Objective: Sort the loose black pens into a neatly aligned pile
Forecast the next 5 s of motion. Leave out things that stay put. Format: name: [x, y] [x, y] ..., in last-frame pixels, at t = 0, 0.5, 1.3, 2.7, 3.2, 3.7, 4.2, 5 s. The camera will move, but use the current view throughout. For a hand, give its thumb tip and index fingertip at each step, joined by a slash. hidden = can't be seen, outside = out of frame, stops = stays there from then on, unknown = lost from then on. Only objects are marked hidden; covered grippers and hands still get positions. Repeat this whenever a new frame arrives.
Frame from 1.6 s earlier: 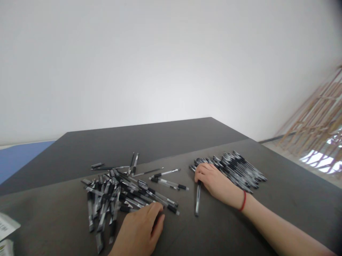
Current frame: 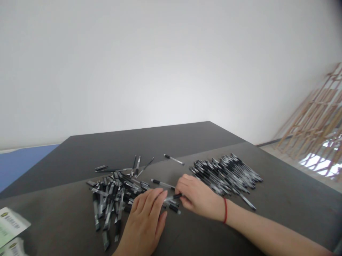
black gel pen: [169, 199] [160, 204] [165, 219] [159, 209] [154, 206] [156, 208] [159, 211] [162, 209]
black gel pen: [174, 159] [181, 150] hidden hidden hidden hidden hidden hidden
thin ink refill: [146, 167] [146, 167] [146, 167] [157, 185] [188, 190] [184, 194] [186, 200] [181, 202]
left hand: [162, 211]/[168, 195] [157, 208]/[162, 208] [167, 224]/[172, 224] [161, 211]/[166, 207] [159, 207]/[164, 201] [160, 209]/[165, 204] [161, 213]/[167, 207] [163, 213]/[167, 208]
right hand: [182, 199]/[179, 198] [175, 150]/[177, 147] [167, 188]/[163, 187] [167, 187]/[165, 187] [201, 188]/[199, 189] [198, 191]/[196, 192] [192, 206]/[187, 191] [190, 205]/[189, 204]

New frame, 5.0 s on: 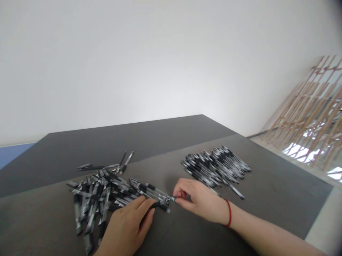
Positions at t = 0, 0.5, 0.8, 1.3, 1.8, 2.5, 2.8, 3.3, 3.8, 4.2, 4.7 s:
black gel pen: [151, 206] [151, 209] [157, 220] [158, 223] [157, 221] [147, 206] [148, 207] [149, 207] [152, 209] stops
silver pen tip cone: hidden hidden hidden hidden hidden [169, 194] [166, 197] [165, 200] [169, 203] [169, 203] [167, 205]
left hand: [152, 210]/[157, 204] [152, 213]/[158, 208] [158, 224]/[162, 222] [158, 228]/[162, 228] [157, 226]/[161, 227] [151, 208]/[156, 207] [151, 208]/[155, 208] [151, 208]/[156, 208] [153, 212]/[156, 209] stops
right hand: [180, 200]/[178, 200] [175, 203]/[172, 203] [165, 181]/[160, 183] [110, 169]/[112, 170] [110, 174]/[109, 173] [169, 191]/[168, 191] [167, 195]/[167, 196] [168, 200]/[167, 203] [168, 206]/[169, 207] [170, 206]/[171, 206] [167, 206]/[173, 211]

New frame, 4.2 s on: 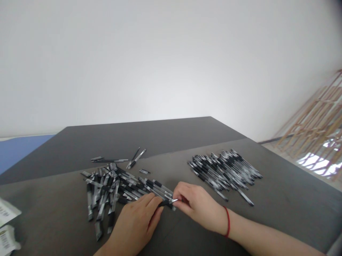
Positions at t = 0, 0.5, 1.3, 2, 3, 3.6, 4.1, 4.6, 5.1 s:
black gel pen: [158, 205] [159, 206] [160, 206] [161, 206] [157, 201] [161, 207] [184, 179] hidden hidden
pen cap with black clip: [145, 171] [145, 171] [145, 171] [145, 171] [182, 188] [175, 202] [200, 168] hidden hidden
silver pen tip cone: [175, 201] [173, 202] [173, 202] [177, 203] [172, 194] hidden hidden hidden hidden
left hand: [159, 208]/[163, 205] [159, 209]/[163, 205] [160, 209]/[164, 206] [160, 209]/[164, 206] [158, 204]/[160, 202] [160, 209]/[163, 205] [158, 205]/[161, 193] [157, 203]/[161, 199] [163, 226]/[165, 233]
right hand: [175, 204]/[177, 204] [173, 204]/[178, 209] [173, 208]/[177, 209] [170, 179]/[170, 183] [184, 194]/[183, 190] [176, 207]/[175, 202] [198, 169]/[198, 167] [188, 173]/[183, 168] [180, 193]/[181, 193]

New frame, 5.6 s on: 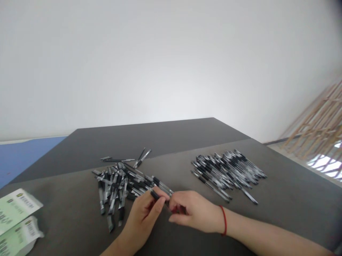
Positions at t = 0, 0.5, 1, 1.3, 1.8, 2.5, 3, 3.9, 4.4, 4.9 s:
black gel pen: [163, 201] [158, 204] [159, 207] [159, 206] [160, 200] [162, 204] [162, 205] [162, 204] [161, 205] [160, 201]
black gel pen: [143, 159] [143, 159] [143, 159] [143, 159] [143, 159] [143, 159] [143, 159] [160, 167] [156, 166] [152, 165]
thin ink refill: [140, 157] [139, 158] [138, 158] [133, 160] [188, 181] [189, 186] [184, 188] hidden hidden hidden
left hand: [163, 197]/[167, 201] [166, 204]/[159, 219] [168, 204]/[162, 219] [167, 205]/[161, 218] [165, 199]/[168, 206] [166, 203]/[164, 212] [167, 203]/[165, 212] [166, 205]/[167, 213] [166, 205]/[167, 213] [164, 201]/[166, 209]
right hand: [172, 219]/[175, 215] [139, 151]/[139, 153] [141, 154]/[141, 156] [139, 154]/[137, 155] [194, 177]/[196, 178] [192, 182]/[194, 183] [190, 182]/[194, 184] [162, 162]/[161, 164] [132, 165]/[133, 166] [144, 167]/[141, 167]

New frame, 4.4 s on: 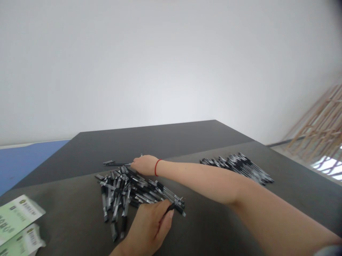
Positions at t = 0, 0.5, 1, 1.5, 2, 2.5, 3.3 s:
black gel pen: [166, 212] [164, 207] [165, 206] [168, 212] [170, 214] [171, 216] [171, 218]
black gel pen: [159, 170] [155, 169] [150, 168] stops
silver pen tip cone: [142, 168] [143, 167] [186, 188] [183, 205] [186, 207] [188, 209] [186, 213]
left hand: [171, 212]/[172, 220] [169, 207]/[171, 216] [169, 206]/[170, 216] [170, 213]/[169, 218] [171, 216]/[170, 220] [171, 219]/[171, 223] [173, 222]/[172, 226]
right hand: [135, 169]/[135, 170] [147, 171]/[144, 171] [185, 188]/[183, 186] [182, 206]/[182, 206] [183, 215]/[181, 206] [184, 212]/[187, 214] [184, 215]/[188, 216]

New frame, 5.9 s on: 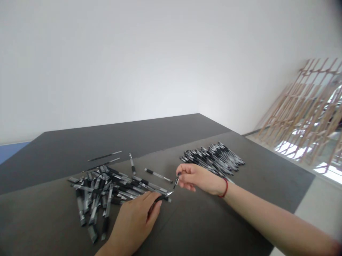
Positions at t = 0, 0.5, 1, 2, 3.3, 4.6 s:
black gel pen: [156, 201] [154, 201] [157, 202] [187, 180] hidden hidden
thin ink refill: [105, 156] [105, 156] [105, 156] [105, 156] [115, 147] hidden
pen cap with black clip: [176, 181] [175, 186] [171, 196] [194, 163] hidden hidden
left hand: [158, 202]/[161, 198] [157, 203]/[161, 197] [158, 205]/[161, 198] [155, 204]/[158, 197] [162, 215]/[166, 217] [166, 234]/[169, 230]
right hand: [177, 180]/[177, 177] [176, 187]/[179, 185] [175, 199]/[177, 202] [186, 165]/[188, 167] [114, 150]/[116, 146] [135, 180]/[141, 179]

